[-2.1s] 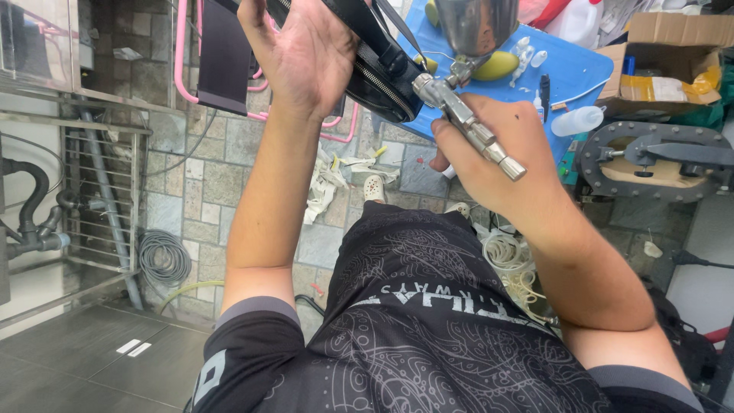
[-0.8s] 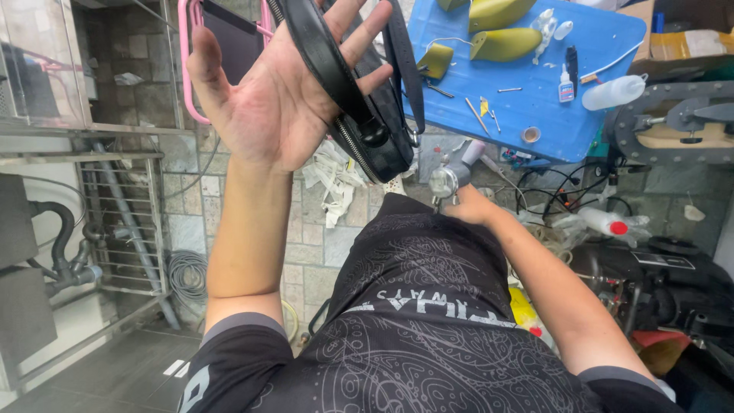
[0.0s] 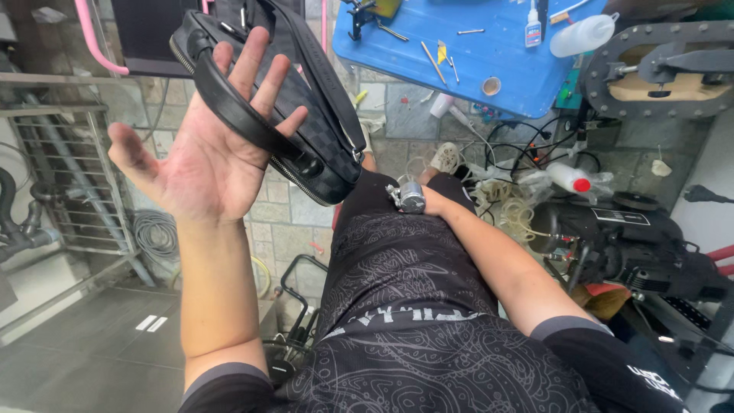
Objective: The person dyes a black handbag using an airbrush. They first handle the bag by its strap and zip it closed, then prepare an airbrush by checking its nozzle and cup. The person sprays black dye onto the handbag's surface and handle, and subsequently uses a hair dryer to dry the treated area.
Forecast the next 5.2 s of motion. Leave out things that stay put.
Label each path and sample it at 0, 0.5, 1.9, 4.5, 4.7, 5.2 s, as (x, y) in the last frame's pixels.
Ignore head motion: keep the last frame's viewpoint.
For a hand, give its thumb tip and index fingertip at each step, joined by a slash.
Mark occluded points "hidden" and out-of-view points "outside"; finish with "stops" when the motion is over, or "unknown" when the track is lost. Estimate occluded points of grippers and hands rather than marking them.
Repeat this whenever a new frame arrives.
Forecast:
black handbag: (281, 103) (292, 76) (439, 54) hidden (318, 94) (423, 208)
metal airbrush spray gun: (409, 196) (444, 162) outside hidden hidden hidden
white and pink hair dryer: (444, 107) (444, 107) (444, 107) (418, 159) (446, 179) (624, 202)
left hand: (106, 133)/(230, 36) (140, 121)/(243, 33) outside unknown
right hand: (387, 213)/(381, 193) (421, 161)/(421, 155) outside (445, 164)/(444, 144) (471, 206)/(475, 180) (611, 287)/(662, 274)

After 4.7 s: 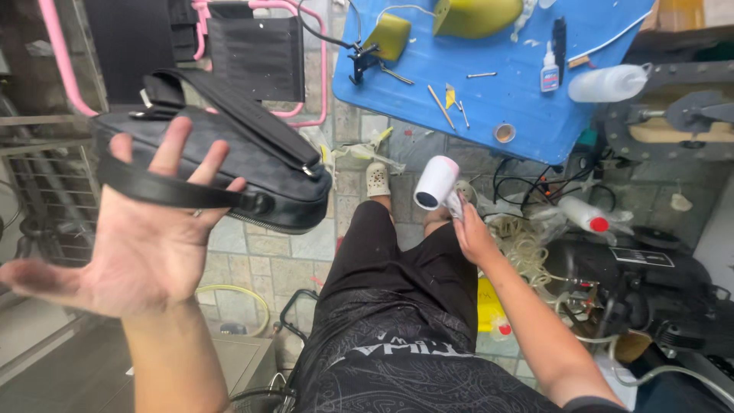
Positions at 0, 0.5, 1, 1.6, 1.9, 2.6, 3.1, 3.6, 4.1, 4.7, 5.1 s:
black handbag: (218, 155) (308, 321) outside outside (389, 390) (369, 328) (354, 315) (358, 323) (371, 345) (364, 338) (363, 334)
white and pink hair dryer: (438, 185) outside hidden hidden hidden hidden hidden hidden hidden hidden hidden
left hand: outside/(127, 118) outside/(194, 205) outside/(430, 288) outside/(359, 237) outside/(328, 229) (102, 383)/(311, 208) (118, 377)/(299, 202) (138, 362)/(320, 211) (166, 335)/(338, 250) (160, 326)/(346, 238) (151, 326)/(337, 232)
right hand: (456, 222)/(460, 194) (592, 340)/(651, 328) outside outside outside outside outside outside outside (545, 402)/(597, 411) outside

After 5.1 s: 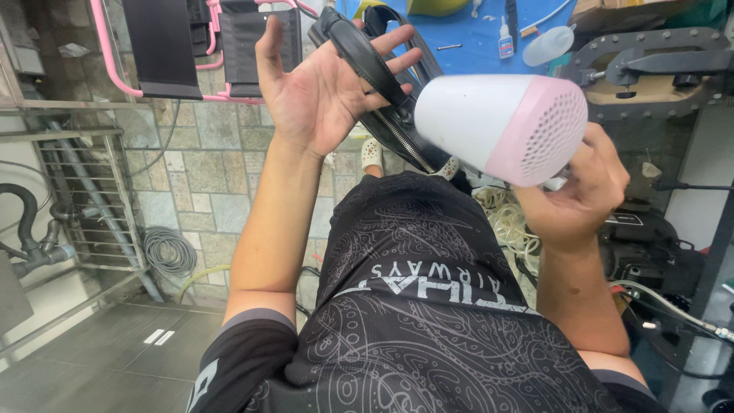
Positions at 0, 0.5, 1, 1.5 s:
black handbag: (390, 92) (387, 94) (387, 118) (378, 116)
white and pink hair dryer: (502, 128) (490, 138) (547, 147) (511, 175)
left hand: (261, 26)/(378, 12) (251, 43)/(365, 17) (256, 32)/(372, 33) (281, 39)/(376, 51)
right hand: (511, 156)/(545, 133) (493, 163)/(527, 140) (533, 152)/(567, 125) (526, 166)/(540, 144)

